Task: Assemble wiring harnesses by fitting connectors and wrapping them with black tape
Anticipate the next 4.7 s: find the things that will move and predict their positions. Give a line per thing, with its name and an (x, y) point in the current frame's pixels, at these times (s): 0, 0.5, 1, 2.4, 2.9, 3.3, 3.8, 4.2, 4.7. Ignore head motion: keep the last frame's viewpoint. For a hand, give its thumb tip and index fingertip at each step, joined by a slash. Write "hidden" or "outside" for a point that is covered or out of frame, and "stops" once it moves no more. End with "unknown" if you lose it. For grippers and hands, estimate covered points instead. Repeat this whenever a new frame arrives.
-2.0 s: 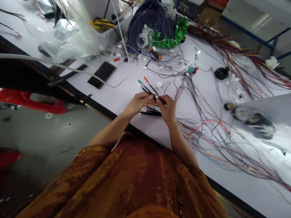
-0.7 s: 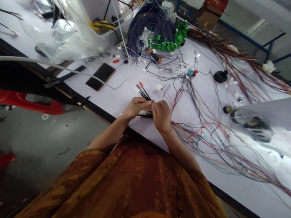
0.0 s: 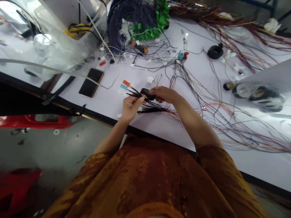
wiring harness with black-taped branches and coloured connectors: (155, 104) (155, 104) (151, 102) (160, 103) (165, 110) (165, 103) (167, 104) (170, 105) (170, 116)
black tape roll: (148, 94) (147, 97) (161, 103) (161, 111) (168, 100) (174, 111) (170, 111) (165, 112) (170, 107)
left hand: (145, 97)/(146, 99) (145, 90)/(145, 96) (144, 91)/(145, 95) (161, 91)/(157, 96) (168, 109)/(168, 111) (163, 93)/(159, 95) (167, 94)/(162, 97) (168, 99)/(166, 99) (164, 122)/(169, 124)
right hand: (147, 91)/(153, 93) (147, 119)/(143, 111) (160, 105)/(160, 96) (160, 118)/(162, 107) (172, 97)/(171, 96) (176, 113)/(176, 104) unknown

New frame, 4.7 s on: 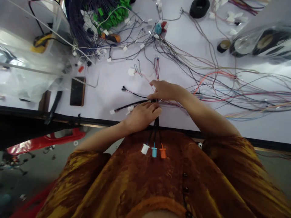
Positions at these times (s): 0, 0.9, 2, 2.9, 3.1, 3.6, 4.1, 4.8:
wiring harness with black-taped branches and coloured connectors: (156, 103) (150, 94) (153, 91) (158, 102) (154, 98) (155, 95) (156, 100) (152, 95)
black tape roll: (155, 93) (162, 83) hidden (147, 93) (159, 81) (149, 101) (148, 90) (163, 89)
left hand: (152, 110)/(158, 111) (142, 92)/(144, 94) (153, 81)/(150, 84) (155, 104)/(158, 106) (151, 98)/(152, 100) (155, 83)/(155, 84) (153, 102)/(157, 103) (146, 91)/(146, 93)
right hand: (149, 100)/(149, 89) (160, 79)/(163, 81) unknown

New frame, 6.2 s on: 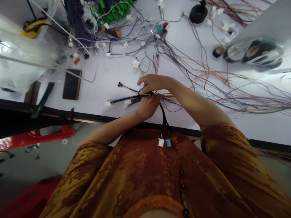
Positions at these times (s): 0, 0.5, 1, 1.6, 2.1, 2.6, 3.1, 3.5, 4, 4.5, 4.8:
wiring harness with black-taped branches and coloured connectors: (158, 98) (154, 94) (155, 95) (152, 95) (153, 98) (153, 97) (152, 101) (155, 101) (157, 101) (158, 101) (160, 101)
black tape roll: (145, 93) (165, 91) (162, 96) (171, 97) (138, 72) (132, 69) stops
left hand: (155, 98)/(157, 97) (153, 93)/(153, 96) (155, 95)/(153, 94) (154, 95)/(152, 96) (154, 96)/(151, 96) (149, 93)/(147, 92) (148, 102)/(150, 99) (150, 102)/(149, 100) (154, 100)/(155, 98) (155, 100)/(156, 100) (154, 100)/(157, 102)
right hand: (142, 91)/(140, 86) (168, 90)/(165, 82) (159, 98)/(157, 96) (152, 106)/(150, 110) (130, 57)/(132, 61) (154, 98)/(153, 96) (154, 101)/(151, 98) (172, 96)/(170, 96) (169, 93)/(168, 95) (166, 105)/(167, 108) (174, 106)/(175, 109)

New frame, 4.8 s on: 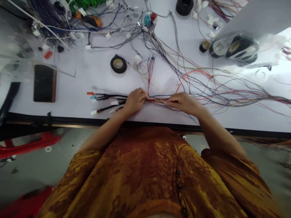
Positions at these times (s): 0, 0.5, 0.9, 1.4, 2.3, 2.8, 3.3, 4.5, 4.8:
thin wire with small white connector: hidden hidden hidden hidden hidden hidden hidden (126, 34) (140, 112)
left hand: (144, 98)/(147, 99) (143, 102)/(146, 98) (143, 103)/(147, 101) (144, 103)/(147, 102) (108, 70)/(104, 67) (101, 69)/(101, 67) (93, 44)/(95, 42) (122, 38)/(124, 39) (141, 112)/(145, 113)
right hand: (165, 103)/(165, 106) (149, 86)/(150, 89) (129, 74)/(130, 81) (116, 55)/(119, 63) (141, 51)/(137, 60) (141, 92)/(140, 94) (122, 62)/(115, 52) unknown

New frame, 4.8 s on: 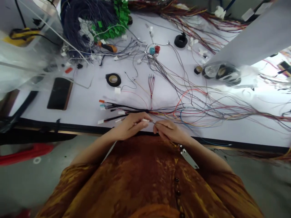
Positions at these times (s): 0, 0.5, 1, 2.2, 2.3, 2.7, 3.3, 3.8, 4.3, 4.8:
thin wire with small white connector: (147, 121) hidden hidden (144, 92) (145, 92) (143, 92) hidden hidden (144, 92) hidden
left hand: (149, 121)/(152, 123) (149, 102)/(146, 106) (145, 98)/(147, 97) (144, 90)/(143, 88) (145, 90)/(145, 88) (145, 90)/(142, 92) (144, 88)/(140, 92) (144, 89)/(142, 92) (144, 91)/(144, 92) (141, 90)/(142, 90)
right hand: (155, 125)/(154, 135) (160, 92)/(160, 93) (154, 94)/(156, 94) (148, 96)/(149, 96) (149, 96)/(149, 96) (144, 94)/(146, 95) (148, 92)/(151, 95) (145, 94)/(147, 98) (146, 93)/(146, 97) (146, 97)/(146, 101)

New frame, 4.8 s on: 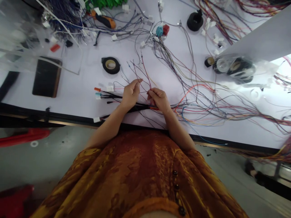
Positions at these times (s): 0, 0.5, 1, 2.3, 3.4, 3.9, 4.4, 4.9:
thin wire with small white connector: hidden hidden hidden hidden (129, 82) (132, 85) (133, 85) (139, 94)
left hand: (142, 82)/(144, 82) (142, 80)/(143, 85) (141, 83)/(141, 85) (128, 72)/(129, 71) (127, 77)/(130, 81) (132, 82)/(133, 85) (132, 84)/(132, 87) (117, 94)/(117, 92)
right hand: (148, 90)/(148, 95) (148, 90)/(150, 93) (151, 89)/(152, 91) (138, 85)/(139, 79) (134, 84)/(135, 88) (134, 86)/(136, 90) (134, 84)/(136, 91) (166, 99)/(164, 100)

